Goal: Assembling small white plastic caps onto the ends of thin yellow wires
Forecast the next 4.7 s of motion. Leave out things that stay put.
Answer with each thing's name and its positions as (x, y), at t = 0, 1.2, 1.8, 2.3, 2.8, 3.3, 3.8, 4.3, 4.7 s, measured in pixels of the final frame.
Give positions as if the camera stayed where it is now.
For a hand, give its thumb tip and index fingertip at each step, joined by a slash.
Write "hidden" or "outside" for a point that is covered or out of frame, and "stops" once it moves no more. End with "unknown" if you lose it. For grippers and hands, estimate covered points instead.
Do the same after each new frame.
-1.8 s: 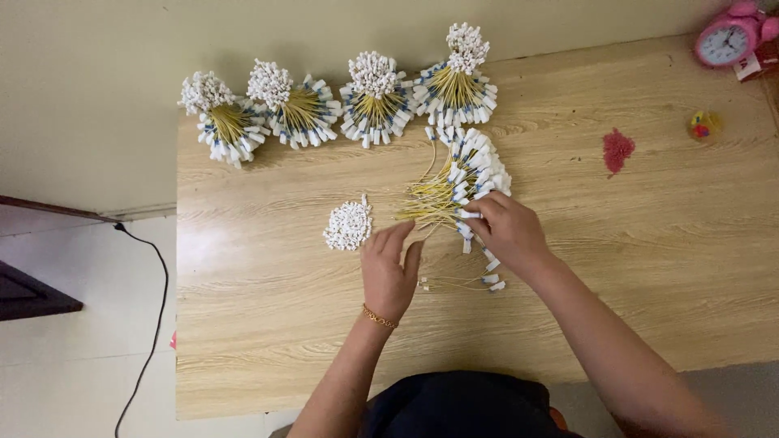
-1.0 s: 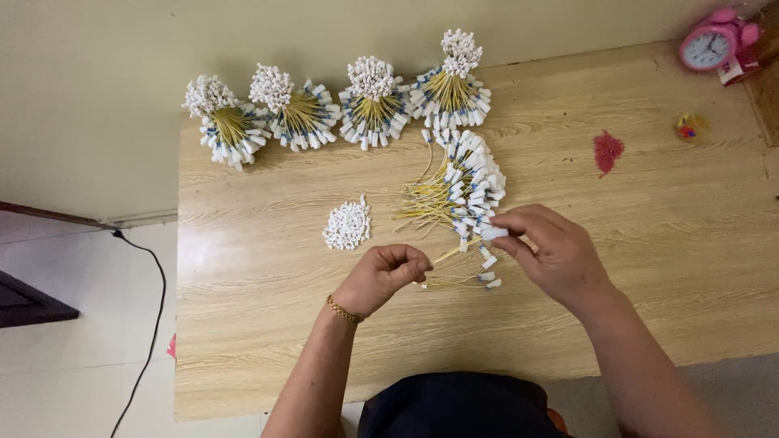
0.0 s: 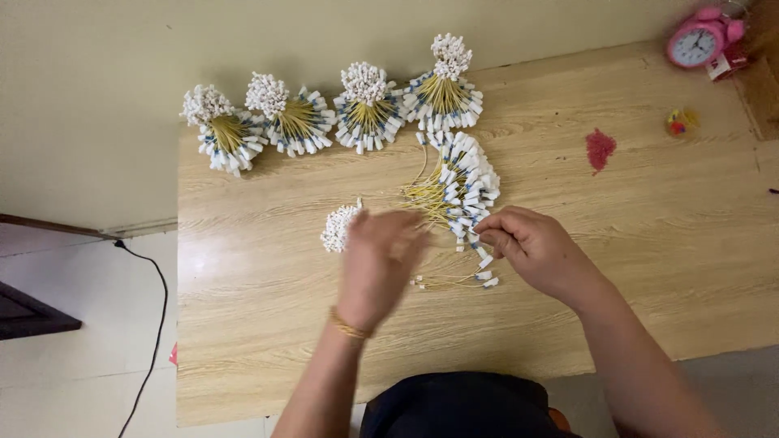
yellow wire with white and blue connector: (480, 238) (444, 259) (454, 251) (438, 246) (448, 237) (443, 249) stops
left hand: (410, 228)/(414, 213) (431, 266)/(434, 272) (370, 241)/(363, 239) (425, 254)/(426, 244) (430, 253)/(433, 245) (425, 245)/(428, 236) (422, 242)/(433, 239) stops
right hand: (486, 230)/(479, 230) (444, 267)/(446, 272) (456, 250)/(452, 254) (439, 249)/(438, 251) (452, 240)/(449, 243) (446, 254)/(443, 249) (446, 247)/(448, 248) stops

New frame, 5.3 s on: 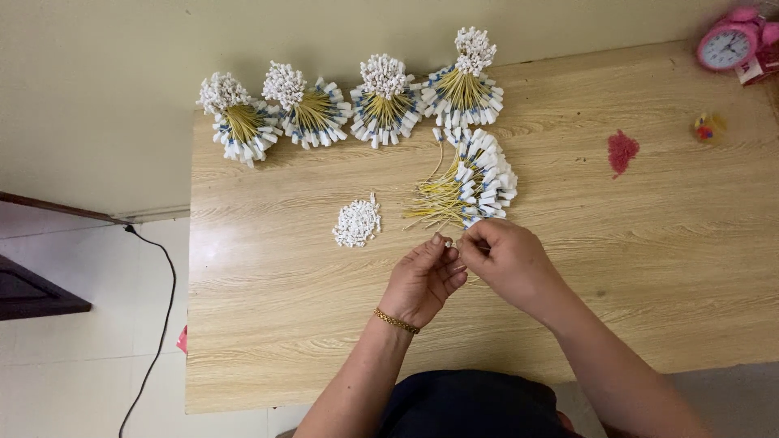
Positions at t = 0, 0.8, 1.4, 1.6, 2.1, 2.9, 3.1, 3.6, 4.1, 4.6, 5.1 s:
yellow wire with white and blue connector: (464, 247) (466, 250) (463, 252) (464, 254) (475, 258) (495, 253) (496, 253) (497, 240) (490, 242) (490, 242) (475, 261)
small white plastic cap: (448, 243) (448, 246) (448, 249) (449, 250) (456, 253) (483, 251) (484, 244) (481, 240) (475, 242) (473, 242) (462, 261)
left hand: (439, 238)/(450, 244) (438, 241)/(450, 246) (439, 243)/(450, 249) (440, 244)/(451, 250) (448, 251)/(458, 254) (459, 242)/(468, 244) (458, 238)/(464, 238) (462, 236)/(463, 228) (456, 238)/(458, 232) (460, 239)/(460, 231) (452, 258)/(451, 252)
right hand: (459, 247)/(466, 251) (457, 251)/(465, 250) (458, 250)/(464, 253) (461, 253)/(468, 255) (465, 260)/(475, 260) (495, 247)/(489, 246) (499, 256)/(491, 253) (490, 240)/(496, 240) (485, 242)/(491, 244) (483, 240)/(492, 244) (473, 265)/(478, 264)

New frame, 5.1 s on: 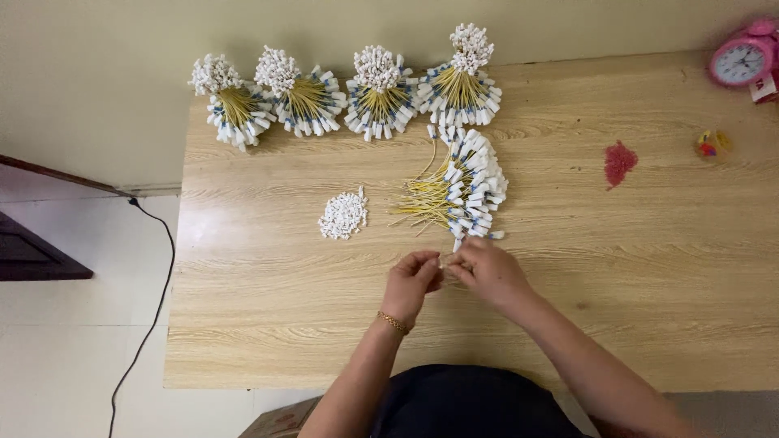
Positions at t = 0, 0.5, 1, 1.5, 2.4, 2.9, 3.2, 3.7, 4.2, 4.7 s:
yellow wire with white and blue connector: (453, 265) (467, 280) stops
yellow wire with white and blue connector: hidden hidden (470, 195) (475, 218) (457, 235) (473, 223) (460, 235) (461, 226) (471, 232) (470, 234)
small white plastic cap: (442, 264) (430, 282) (430, 282) (430, 282) (430, 282) (430, 282) (430, 282) hidden hidden hidden
left hand: (433, 259)/(432, 253) (431, 212)/(429, 206) (457, 206)/(457, 203) (465, 226)/(474, 223) (451, 243)/(452, 241) (388, 239)/(382, 233) (358, 230)/(356, 230) (438, 225)/(436, 218) (444, 231)/(447, 223) (444, 232)/(449, 224)
right hand: (451, 269)/(457, 269) (450, 269)/(449, 258) (484, 206)/(485, 195) (486, 217)/(483, 202) (460, 232)/(453, 233) (477, 219)/(473, 220) (461, 234)/(460, 230) (463, 228)/(461, 222) (468, 234)/(469, 231) (464, 234)/(469, 234)

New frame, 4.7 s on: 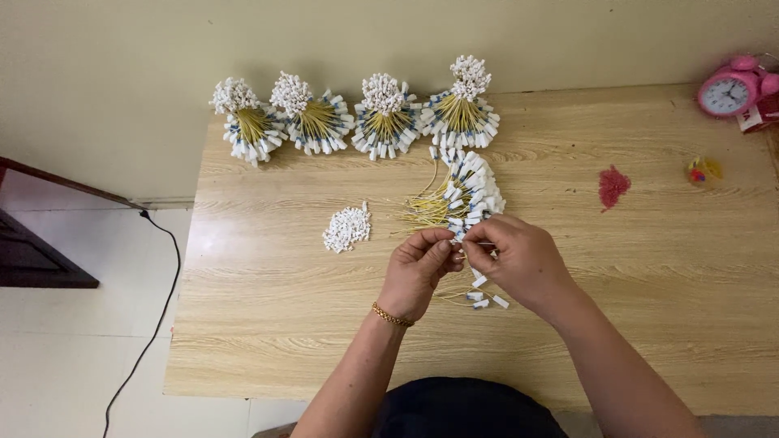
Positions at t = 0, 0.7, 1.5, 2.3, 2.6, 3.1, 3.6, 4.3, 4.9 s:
yellow wire with white and blue connector: (470, 245) (460, 248) (467, 246) (453, 247) (453, 248) (455, 249) (457, 293) (464, 291) (464, 291)
yellow wire with white and blue connector: hidden hidden hidden hidden hidden hidden (438, 231) (445, 227) (467, 246)
small white plastic cap: (454, 242) (448, 242) (451, 242) (443, 245) (442, 247) (446, 246) (425, 294) hidden hidden
left hand: (446, 243)/(451, 236) (440, 240)/(444, 232) (444, 243)/(448, 237) (437, 248)/(440, 243) (435, 247)/(438, 242) (439, 248)/(443, 242) (418, 290)/(422, 287) (423, 240)/(418, 223) (454, 254)/(457, 250)
right hand: (464, 243)/(469, 243) (458, 245)/(455, 241) (463, 243)/(467, 245) (453, 250)/(453, 249) (450, 249)/(452, 248) (454, 250)/(455, 249) (460, 242)/(460, 239) (468, 230)/(469, 222) (481, 250)/(487, 251)

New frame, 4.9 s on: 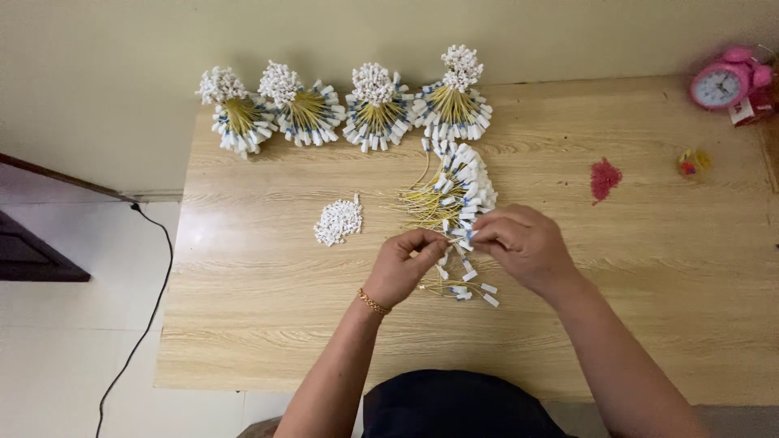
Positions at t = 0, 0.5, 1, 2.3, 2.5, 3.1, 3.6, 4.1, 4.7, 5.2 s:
yellow wire with white and blue connector: (458, 237) (467, 232) (449, 230) (442, 243) (448, 239) (455, 236) (451, 242) (453, 244) (448, 244) (451, 238)
left hand: (445, 245)/(448, 241) (423, 245)/(426, 243) (438, 232)/(442, 227) (426, 250)/(434, 254) (403, 248)/(404, 246) (364, 231)/(359, 231) (421, 239)/(427, 230) (426, 241)/(432, 232) (427, 243)/(434, 234) (423, 237)/(428, 229)
right hand: (471, 241)/(477, 242) (502, 231)/(505, 228) (451, 231)/(449, 228) (447, 243)/(448, 240) (454, 244)/(454, 241) (460, 243)/(459, 239) (449, 242)/(452, 239) (449, 240)/(452, 242) (446, 239)/(446, 242) (445, 256)/(438, 246)

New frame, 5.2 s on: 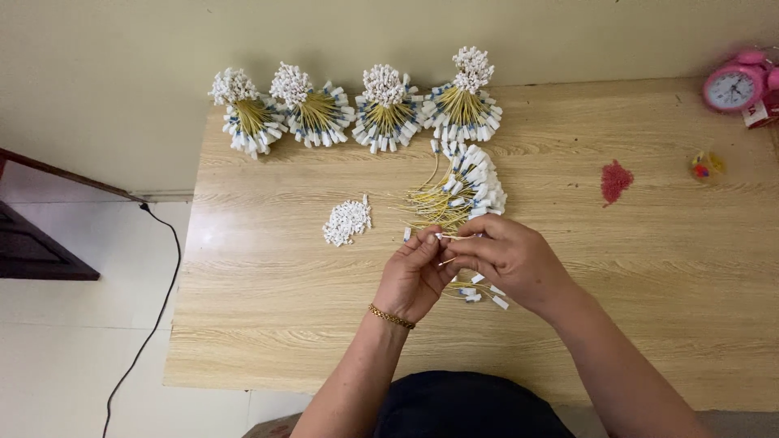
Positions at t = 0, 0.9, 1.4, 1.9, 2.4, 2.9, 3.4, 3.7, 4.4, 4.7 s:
yellow wire with white and blue connector: (464, 240) (470, 240) (475, 240) (463, 248) (464, 287) stops
yellow wire with white and blue connector: (407, 237) (407, 237) (407, 237) (407, 237) (407, 239) (414, 237) (463, 248) (475, 247) (443, 263) (459, 245)
small white plastic cap: (439, 236) (445, 238) (448, 239) (446, 245) (439, 289) (434, 307) stops
left hand: (433, 239)/(438, 230) (440, 241)/(445, 231) (441, 241)/(447, 232) (440, 248)/(445, 240) (412, 257)/(412, 249) (413, 248)/(407, 247) (462, 255)/(461, 245) (442, 257)/(447, 257) (442, 272)/(446, 271) (405, 258)/(405, 254)
right hand: (457, 258)/(449, 247) (467, 237)/(469, 241) (471, 236)/(472, 243) (459, 243)/(461, 248) (449, 292)/(450, 289) (464, 272)/(460, 264) (479, 241)/(472, 227) (510, 236)/(506, 224) (450, 266)/(447, 267) (469, 252)/(465, 250)

